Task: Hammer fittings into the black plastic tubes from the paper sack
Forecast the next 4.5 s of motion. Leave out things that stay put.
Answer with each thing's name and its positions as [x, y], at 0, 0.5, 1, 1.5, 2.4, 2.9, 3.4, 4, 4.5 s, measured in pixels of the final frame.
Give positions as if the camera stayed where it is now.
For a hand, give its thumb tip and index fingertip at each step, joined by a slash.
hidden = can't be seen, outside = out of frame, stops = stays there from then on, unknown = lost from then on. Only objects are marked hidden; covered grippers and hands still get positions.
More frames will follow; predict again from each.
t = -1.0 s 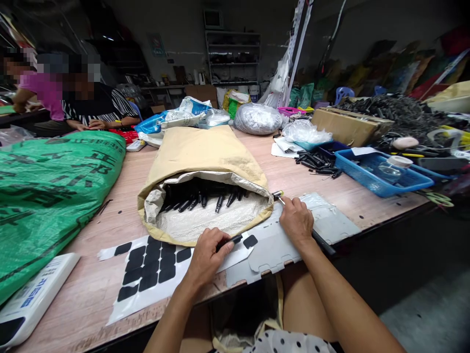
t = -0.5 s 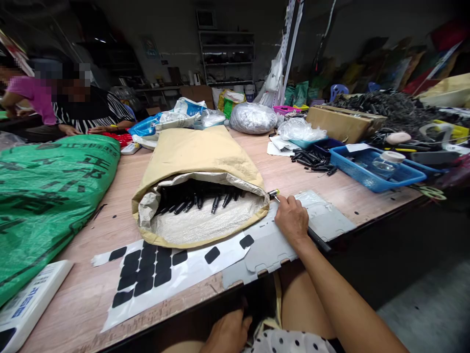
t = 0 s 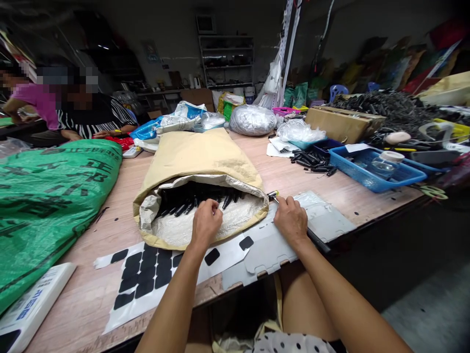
small hammer with black grip: [299, 223] [298, 222] [297, 219] [259, 270] [298, 215] stops
black plastic tube: [215, 206] [221, 229] [223, 245] [220, 245] [223, 242] [225, 243] hidden hidden hidden
black plastic tube: [227, 202] [227, 202] [227, 202] [227, 202] [227, 202] [227, 202] [227, 202] [224, 200] [223, 240]
left hand: [219, 212]/[221, 210] [223, 230]/[223, 226] [227, 248]/[226, 243] [226, 248]/[226, 247] [222, 237]/[224, 248] [224, 240]/[225, 249] [253, 320]/[254, 308] [228, 199]/[226, 201] [226, 243]/[225, 238]
right hand: [280, 207]/[278, 199] [280, 207]/[278, 199] [285, 207]/[281, 196] [248, 255]/[231, 240] [288, 201]/[282, 193] [285, 204]/[280, 196] stops

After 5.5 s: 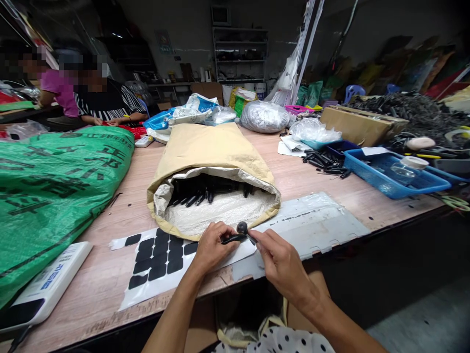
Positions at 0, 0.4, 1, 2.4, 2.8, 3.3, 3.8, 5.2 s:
small hammer with black grip: [275, 262] [290, 246] [312, 216] [311, 217] [310, 217] [311, 217] [310, 218] [308, 224]
black plastic tube: hidden hidden hidden [211, 196] [208, 196] [237, 227] [236, 239] [235, 237]
left hand: [236, 241]/[235, 239] [237, 241]/[236, 238] [236, 234]/[236, 239] [269, 293]/[269, 297] [215, 196]/[209, 203] [232, 232]/[226, 231] [234, 241]/[232, 238] [234, 242]/[231, 237]
right hand: [263, 245]/[248, 231] [277, 229]/[266, 214] [298, 203]/[292, 194] [295, 203]/[293, 194] [296, 202]/[292, 194] [295, 202]/[293, 195] [299, 202]/[294, 192] [294, 207]/[286, 195]

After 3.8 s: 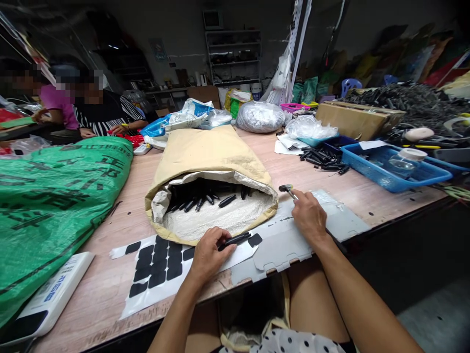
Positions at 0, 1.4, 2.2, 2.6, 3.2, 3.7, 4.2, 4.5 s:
small hammer with black grip: [309, 217] [306, 223] [311, 215] [310, 214] [310, 214] [310, 215] [313, 214] [282, 248]
black plastic tube: [234, 241] [233, 240] [256, 277] hidden hidden hidden hidden hidden
black plastic tube: [228, 201] [228, 201] [228, 201] [228, 201] [226, 195] [240, 230] [233, 240] [231, 240]
left hand: [233, 244]/[231, 240] [233, 244]/[230, 240] [251, 275]/[251, 286] [263, 320]/[262, 312] [225, 197]/[222, 197] [235, 234]/[234, 231] [236, 243]/[233, 239] [235, 243]/[232, 238]
right hand: [297, 200]/[292, 191] [291, 206]/[283, 194] [295, 199]/[292, 192] [295, 200]/[292, 192] [295, 200]/[291, 192] [295, 200]/[291, 192] [302, 197]/[298, 187] [265, 232]/[255, 221]

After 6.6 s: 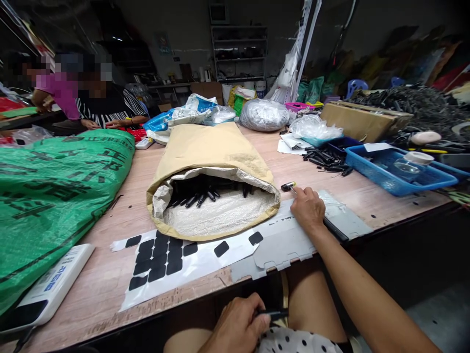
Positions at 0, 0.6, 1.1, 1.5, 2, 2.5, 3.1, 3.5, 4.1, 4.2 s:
small hammer with black grip: [314, 212] [314, 214] [314, 213] [313, 213] [313, 212] [312, 212] [311, 213] [312, 212] [297, 249] [289, 256]
bunch of black plastic tubes: hidden [211, 185] [213, 187] [217, 192] [223, 201] [230, 206] [224, 204] stops
black plastic tube: hidden hidden hidden hidden hidden hidden [225, 219] [238, 239] stops
left hand: [267, 321]/[267, 321] [203, 187]/[197, 186] [199, 162]/[193, 160] unknown
right hand: [298, 197]/[295, 190] [297, 197]/[295, 190] [297, 197]/[294, 189] [296, 197]/[292, 189] [296, 197]/[293, 189] [296, 198]/[293, 189] [296, 198]/[293, 189] [296, 197]/[292, 189] [275, 231]/[268, 217] [268, 241]/[258, 228]

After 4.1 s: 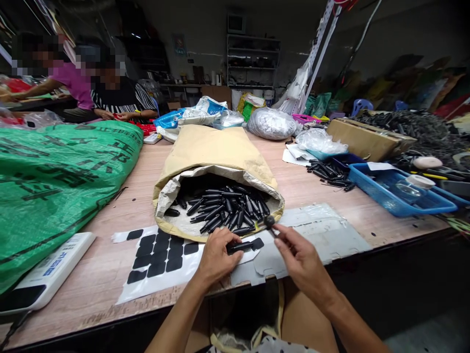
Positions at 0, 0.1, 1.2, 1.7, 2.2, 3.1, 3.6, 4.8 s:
small hammer with black grip: [300, 259] [291, 264] [314, 242] [321, 249] [320, 249] [320, 249] [305, 259] [315, 239]
black plastic tube: [239, 247] [239, 246] [239, 247] [241, 250] [244, 314] hidden hidden hidden
black plastic tube: [244, 231] [244, 231] [244, 231] [244, 231] [244, 231] [242, 246] [238, 247] [238, 246]
left hand: [238, 252]/[241, 246] [238, 252]/[241, 246] [236, 252]/[239, 245] [240, 257]/[243, 251] [249, 331]/[251, 316] [240, 249]/[241, 246] [238, 251]/[239, 245] [236, 250]/[238, 245]
right hand: [279, 239]/[272, 224] [271, 248]/[262, 234] [300, 226]/[295, 216] [301, 227]/[296, 217] [300, 226]/[297, 217] [299, 226]/[297, 215] [283, 239]/[278, 223] [301, 219]/[297, 208]

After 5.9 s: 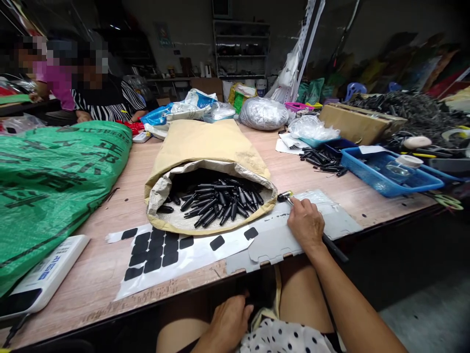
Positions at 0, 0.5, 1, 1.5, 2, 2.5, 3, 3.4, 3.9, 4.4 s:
small hammer with black grip: [311, 227] [311, 228] [311, 227] [311, 228] [303, 234] [264, 256] [275, 255] [309, 222] [310, 230] [310, 229]
black plastic tube: [201, 220] [201, 220] [202, 211] [234, 232] [233, 235] [228, 234] [233, 234] [233, 234] [245, 248] hidden
left hand: [250, 310]/[251, 300] [301, 256]/[302, 225] [206, 209]/[204, 208] [235, 235]/[235, 230] [233, 239]/[233, 234] [233, 237]/[229, 236] [231, 238]/[231, 234] [231, 238]/[231, 234] [241, 254]/[244, 251] unknown
right hand: [295, 208]/[292, 199] [294, 208]/[292, 200] [294, 207]/[292, 199] [294, 208]/[292, 200] [284, 216]/[282, 204] [248, 242]/[237, 229] [257, 236]/[249, 224] [297, 207]/[292, 197] [293, 209]/[290, 201] [293, 209]/[290, 201]

